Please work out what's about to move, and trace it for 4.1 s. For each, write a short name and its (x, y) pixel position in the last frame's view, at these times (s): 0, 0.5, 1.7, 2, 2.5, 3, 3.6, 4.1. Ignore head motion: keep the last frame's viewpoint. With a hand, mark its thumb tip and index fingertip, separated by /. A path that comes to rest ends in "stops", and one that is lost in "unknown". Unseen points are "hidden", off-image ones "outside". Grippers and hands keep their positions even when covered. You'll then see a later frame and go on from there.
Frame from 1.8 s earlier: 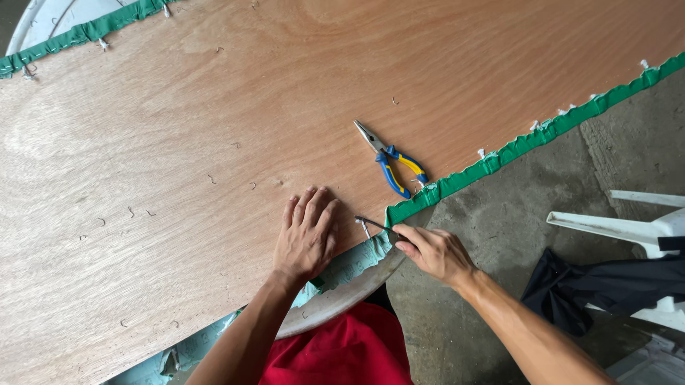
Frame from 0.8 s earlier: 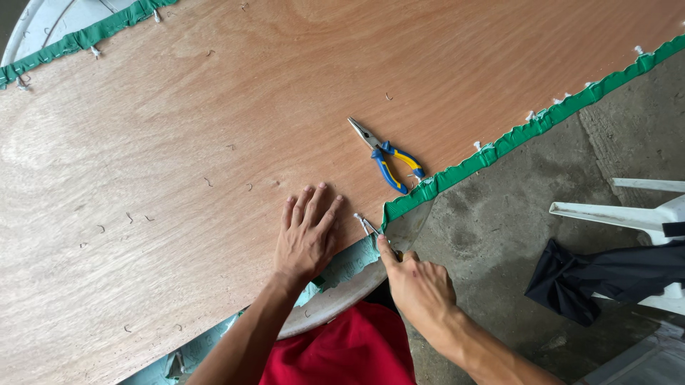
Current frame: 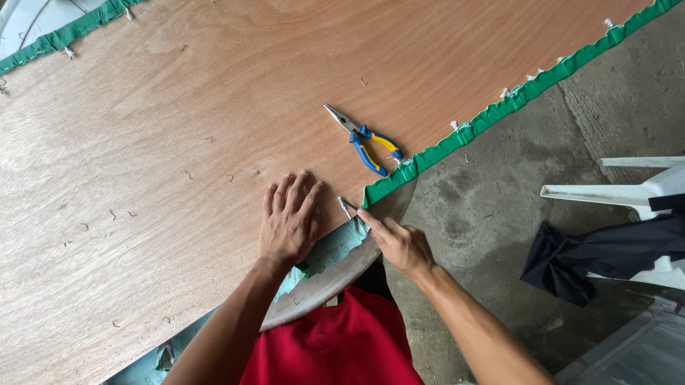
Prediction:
blue and yellow needle-nose pliers: (359, 136) (359, 136) (359, 136) (359, 136) (375, 177) (380, 231) (388, 251) (383, 236)
bent screwdriver with dark amber handle: (372, 222) (381, 230) (387, 241) (385, 117) (365, 90) stops
green fabric cover: (387, 184) (387, 184) (387, 184) (387, 184) (373, 199) (375, 197) stops
left hand: (316, 216)/(318, 183) (316, 218)/(316, 183) (321, 217)/(317, 191) (371, 242)/(355, 233) (356, 218)/(364, 226) (356, 225)/(363, 232) stops
right hand: (373, 234)/(360, 208) (378, 244)/(368, 222) (392, 247)/(390, 221) (385, 129)/(389, 98) (379, 185)/(365, 183) (392, 238)/(366, 234) (380, 263)/(373, 258) (390, 251)/(372, 259)

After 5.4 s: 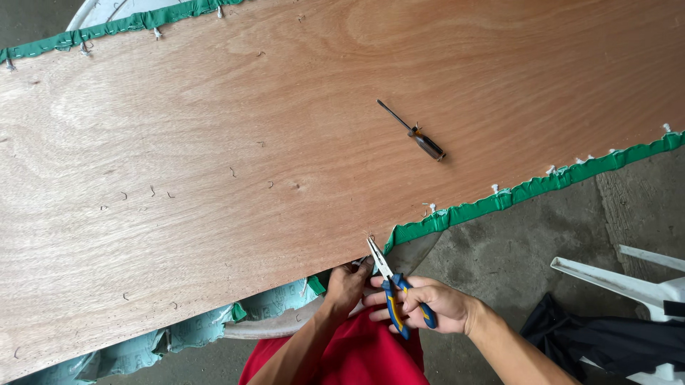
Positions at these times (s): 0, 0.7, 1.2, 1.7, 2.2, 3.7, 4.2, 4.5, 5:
blue and yellow needle-nose pliers: (392, 282) (387, 274) (446, 216) (435, 271) (464, 156) (458, 132) stops
bent screwdriver with dark amber handle: (414, 133) (414, 133) (414, 133) (414, 133) (414, 133) (417, 258) (410, 264) (440, 238) (438, 251)
green fabric cover: (398, 237) (393, 232) (394, 235) (396, 238) (398, 235) (393, 223) (393, 231) stops
left hand: (370, 258)/(374, 260) (367, 258)/(372, 274) (390, 255)/(377, 246) (384, 242)/(377, 244) (435, 302)/(432, 281) (381, 251)/(398, 224) (383, 251)/(398, 228) (392, 241)/(380, 231) (356, 189)/(350, 161)
right hand: (407, 305)/(373, 281) (377, 283)/(377, 272) (434, 231)/(432, 220) (435, 285)/(411, 277) (450, 166)/(457, 141) (412, 269)/(407, 247) (405, 276)/(411, 249) (439, 252)/(437, 227) (436, 264)/(428, 242)

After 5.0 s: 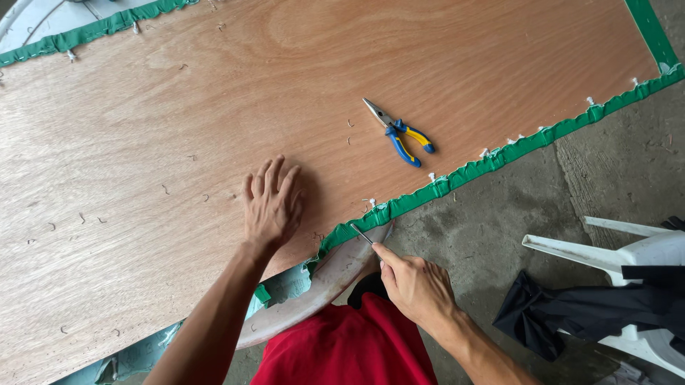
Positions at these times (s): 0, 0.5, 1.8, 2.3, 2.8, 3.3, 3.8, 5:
bent screwdriver with dark amber handle: (382, 251) (373, 248) (392, 253) (393, 240) (395, 242) (391, 240) (379, 252) (379, 251)
right hand: (383, 265)/(376, 242) (374, 264)/(367, 237) (398, 266)/(393, 246) (395, 245)/(390, 233) (395, 248)/(391, 235) (387, 247)/(385, 235) (377, 265)/(376, 242) (374, 263)/(374, 238)

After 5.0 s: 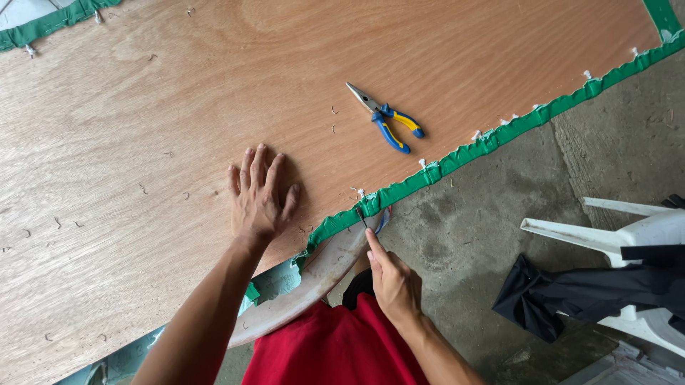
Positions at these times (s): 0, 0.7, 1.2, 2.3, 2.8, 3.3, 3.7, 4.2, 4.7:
bent screwdriver with dark amber handle: (374, 240) (385, 231) (377, 226) (392, 224) (385, 227) (388, 227) (388, 221) (387, 215) (380, 228)
right hand: (368, 252)/(368, 226) (383, 244)/(383, 222) (375, 243)/(376, 218) (392, 234)/(390, 217) (377, 238)/(380, 213) (387, 240)/(386, 220) (385, 234)/(387, 214) (385, 227)/(386, 209) (372, 249)/(381, 223)

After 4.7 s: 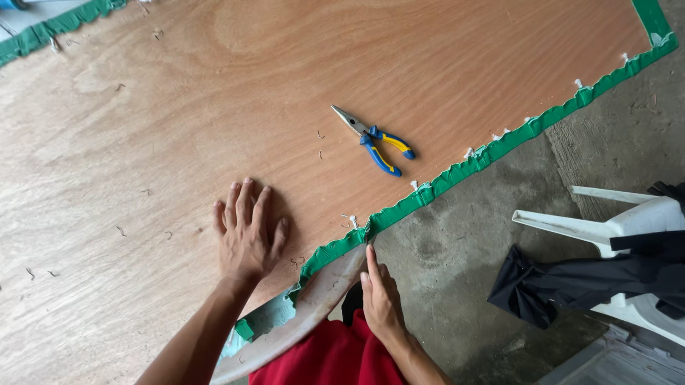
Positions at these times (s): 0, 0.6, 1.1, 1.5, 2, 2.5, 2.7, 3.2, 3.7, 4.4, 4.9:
bent screwdriver with dark amber handle: (371, 257) (397, 252) (390, 249) (390, 256) (400, 242) (412, 251) (414, 247) (404, 240) (410, 239) (430, 234) (420, 228)
right hand: (365, 279)/(372, 251) (397, 267)/(393, 242) (386, 267)/(390, 241) (386, 265)/(392, 241) (398, 259)/(396, 231) (407, 262)/(410, 237) (413, 260)/(413, 234) (401, 250)/(403, 228) (409, 253)/(410, 230) (427, 245)/(427, 224) (418, 237)/(420, 216)

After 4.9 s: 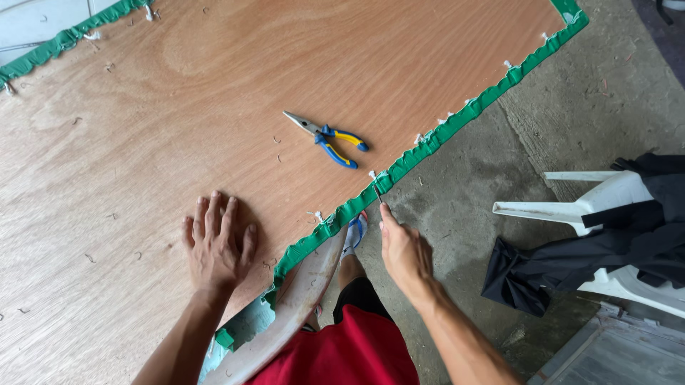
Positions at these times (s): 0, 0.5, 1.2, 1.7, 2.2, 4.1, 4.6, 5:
blue and yellow needle-nose pliers: (323, 136) (323, 136) (323, 136) (323, 136) (323, 136) (319, 154) (357, 239) (358, 273)
bent screwdriver with dark amber handle: (386, 215) (388, 215) (361, 240) (366, 243) (352, 262) (272, 195) stops
green fabric cover: (296, 251) (296, 251) (296, 251) (314, 240) (319, 237) (300, 261) stops
left hand: (252, 224)/(231, 194) (251, 225)/(229, 196) (259, 231)/(239, 200) (322, 245)/(311, 234) (315, 244)/(309, 238) unknown
right hand: (384, 223)/(385, 203) (383, 227)/(385, 206) (360, 246)/(360, 221) (374, 252)/(368, 230) (358, 272)/(352, 252) (312, 171)/(323, 141) (362, 252)/(343, 239) (371, 297)/(350, 268)

